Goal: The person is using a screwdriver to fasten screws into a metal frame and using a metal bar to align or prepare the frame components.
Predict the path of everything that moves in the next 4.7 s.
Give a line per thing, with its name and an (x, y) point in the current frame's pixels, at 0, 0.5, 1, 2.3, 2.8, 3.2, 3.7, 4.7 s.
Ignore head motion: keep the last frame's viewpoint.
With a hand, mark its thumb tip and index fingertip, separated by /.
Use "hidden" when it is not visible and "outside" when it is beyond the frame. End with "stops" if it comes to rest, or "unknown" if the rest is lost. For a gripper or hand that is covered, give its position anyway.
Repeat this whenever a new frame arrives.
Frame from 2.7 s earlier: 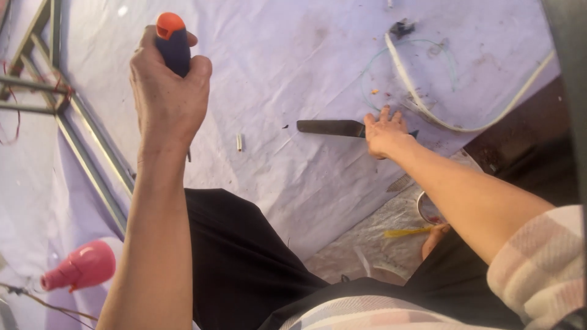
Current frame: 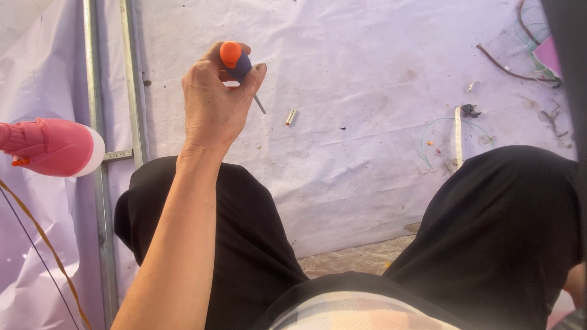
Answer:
orange and blue screwdriver: (238, 66) (238, 67) (241, 77) (291, 143) (297, 151) (309, 134) (300, 108) (299, 141)
left hand: (263, 68)/(252, 57) (264, 70)/(251, 56) (268, 76)/(253, 59) (137, 217)/(139, 206) (181, 210)/(160, 198) (200, 222)/(188, 202) (217, 229)/(195, 210) unknown

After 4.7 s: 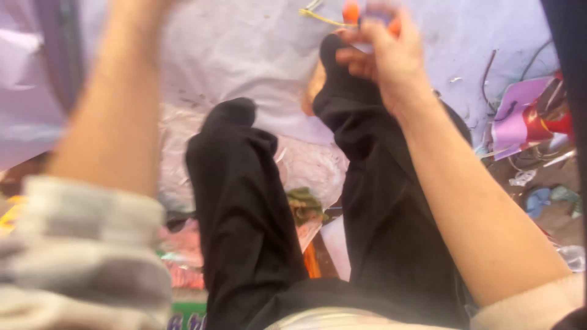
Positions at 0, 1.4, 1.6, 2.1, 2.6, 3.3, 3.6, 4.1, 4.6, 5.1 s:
orange and blue screwdriver: (369, 18) hidden hidden hidden hidden hidden hidden outside outside outside

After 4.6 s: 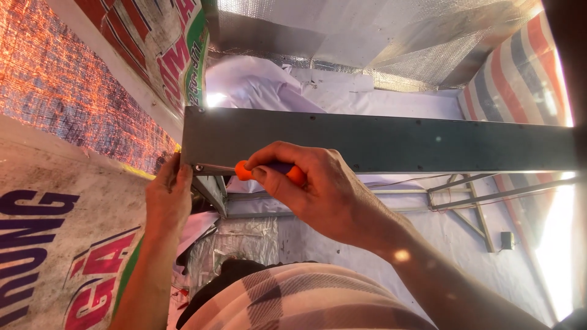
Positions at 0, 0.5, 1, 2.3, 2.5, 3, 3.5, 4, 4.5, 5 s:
orange and blue screwdriver: (252, 171) (271, 170) (265, 173) (210, 143) (216, 136) (221, 132) (223, 130) (230, 124) (209, 128) (203, 119)
small silver screw: (199, 168) (199, 168) (199, 168) (199, 168) (199, 168) (216, 182) (219, 182) (222, 179) (227, 179) (232, 179)
left hand: (188, 169)/(182, 155) (207, 180)/(207, 169) (206, 184)/(205, 172) (209, 184)/(207, 173) (209, 184)/(195, 165) (222, 186)/(216, 173) (221, 186)/(216, 174) (223, 183)/(216, 175) (221, 183)/(213, 176) (223, 182)/(216, 170)
right hand: (262, 180)/(252, 175) (281, 165)/(273, 175) (271, 164)/(263, 175) (160, 120)/(190, 123) (188, 115)/(207, 95) (194, 121)/(210, 104) (217, 123)/(218, 102) (209, 135)/(213, 118) (193, 143)/(194, 125) (189, 134)/(188, 112)

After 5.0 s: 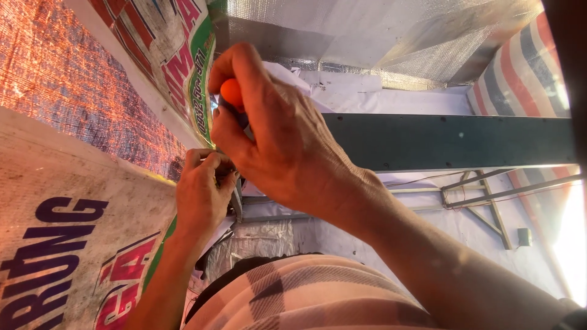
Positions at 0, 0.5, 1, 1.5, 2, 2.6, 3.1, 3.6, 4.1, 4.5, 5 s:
orange and blue screwdriver: (234, 101) (296, 109) (312, 115) (282, 98) (280, 99) (275, 116) (274, 110) (275, 107) (265, 118) (248, 134) (256, 118)
small silver screw: (240, 170) (241, 170) (231, 166) (232, 159) (240, 160) (243, 163) (243, 162) (239, 158) (240, 161) (244, 165) (242, 166)
left hand: (235, 176)/(228, 164) (237, 175)/(233, 167) (229, 173)/(226, 162) (230, 167)/(228, 157) (236, 167)/(234, 158) (241, 170)/(239, 155) (240, 168)/(238, 160) (236, 163)/(238, 152) (236, 167)/(237, 161) (241, 171)/(239, 164) (238, 174)/(237, 164)
right hand: (219, 117)/(222, 92) (273, 119)/(296, 95) (291, 125)/(302, 108) (259, 110)/(279, 66) (269, 109)/(275, 73) (248, 100)/(272, 83) (261, 92)/(266, 63) (272, 89)/(273, 67) (241, 93)/(274, 83) (248, 121)/(231, 116) (244, 92)/(259, 68)

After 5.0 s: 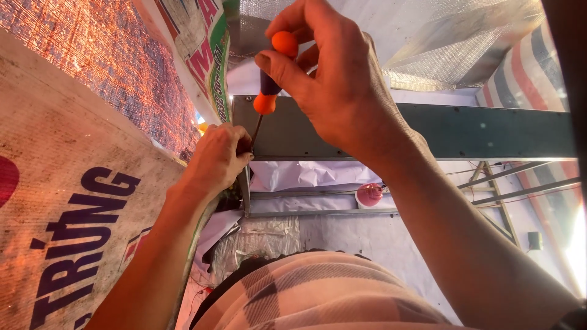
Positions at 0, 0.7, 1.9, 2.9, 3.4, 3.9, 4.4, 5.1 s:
orange and blue screwdriver: (270, 88) (278, 97) (278, 88) (330, 91) (317, 97) stops
left hand: (247, 161)/(247, 152) (247, 157)/(241, 149) (249, 153)/(241, 145) (242, 152)/(241, 147) (246, 148)/(240, 144) (253, 145)/(240, 141) (255, 137)/(244, 143) (241, 118)/(233, 137)
right hand: (260, 63)/(275, 40) (265, 60)/(281, 68) (279, 69)/(282, 46) (330, 57)/(336, 57) (312, 67)/(318, 66) (306, 66)/(313, 62) (310, 68)/(315, 63) (310, 71)/(314, 67)

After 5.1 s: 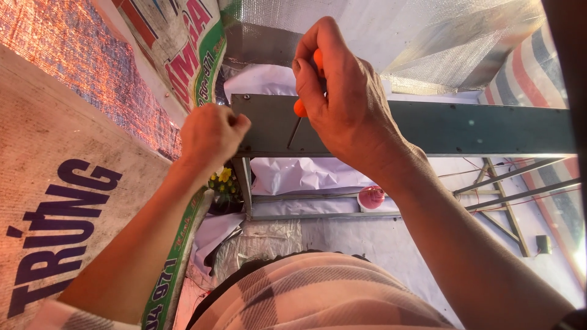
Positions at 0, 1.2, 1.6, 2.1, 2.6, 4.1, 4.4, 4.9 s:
orange and blue screwdriver: (305, 99) (395, 152) (387, 160) (374, 165) (381, 177) (577, 231) (556, 244) (531, 215)
small silver screw: hidden hidden hidden hidden hidden (468, 215) (480, 210) hidden
small silver screw: (247, 96) (247, 96) (247, 96) (247, 96) (263, 82) hidden hidden hidden
left hand: (238, 121)/(230, 139) (238, 153)/(218, 139) (226, 148)/(214, 123) (230, 98)/(229, 85) (240, 99)/(239, 89) (466, 219)/(473, 221) (482, 215)/(488, 221) (465, 186)/(475, 186)
right hand: (302, 72)/(305, 68) (429, 124)/(427, 123) (418, 132)/(415, 133) (401, 137)/(396, 138) (404, 155)/(403, 149) outside (576, 232)/(562, 232) (557, 204)/(545, 204)

